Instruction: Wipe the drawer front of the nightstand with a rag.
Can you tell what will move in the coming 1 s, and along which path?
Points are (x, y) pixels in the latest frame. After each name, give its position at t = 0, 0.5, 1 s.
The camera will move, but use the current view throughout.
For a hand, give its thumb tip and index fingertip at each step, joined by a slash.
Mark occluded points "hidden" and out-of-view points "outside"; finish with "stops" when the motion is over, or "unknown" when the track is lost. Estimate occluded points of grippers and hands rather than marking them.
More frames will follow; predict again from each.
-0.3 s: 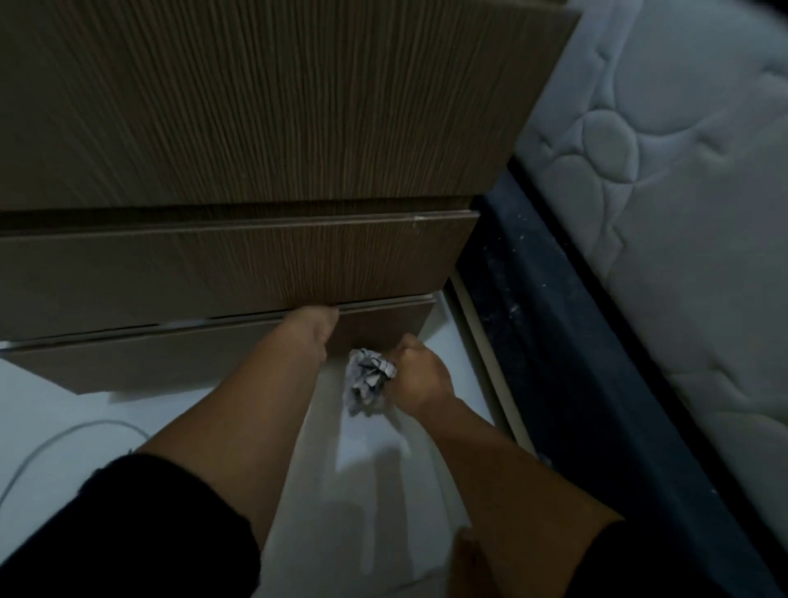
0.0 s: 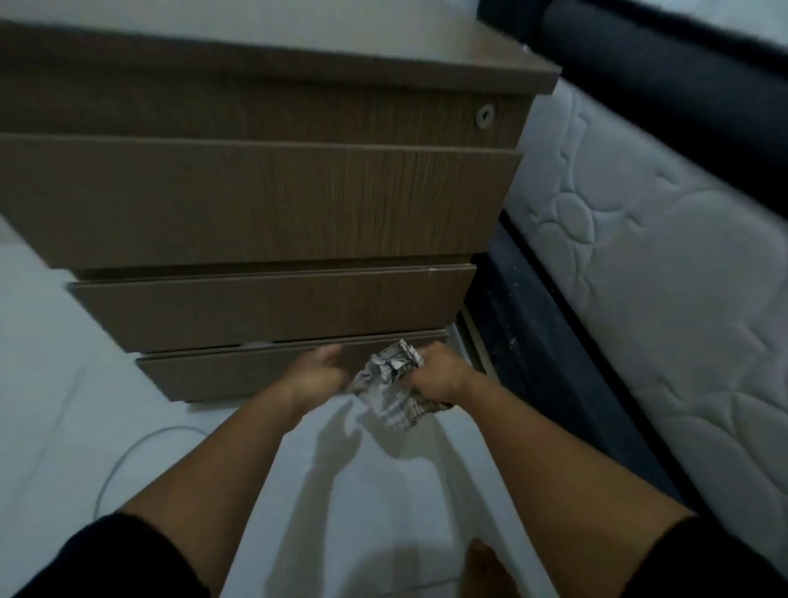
checkered rag: (394, 385) (352, 306) outside
left hand: (348, 377)/(339, 346) (313, 330)/(317, 313) outside
right hand: (400, 377)/(398, 381) (357, 261)/(356, 259) outside

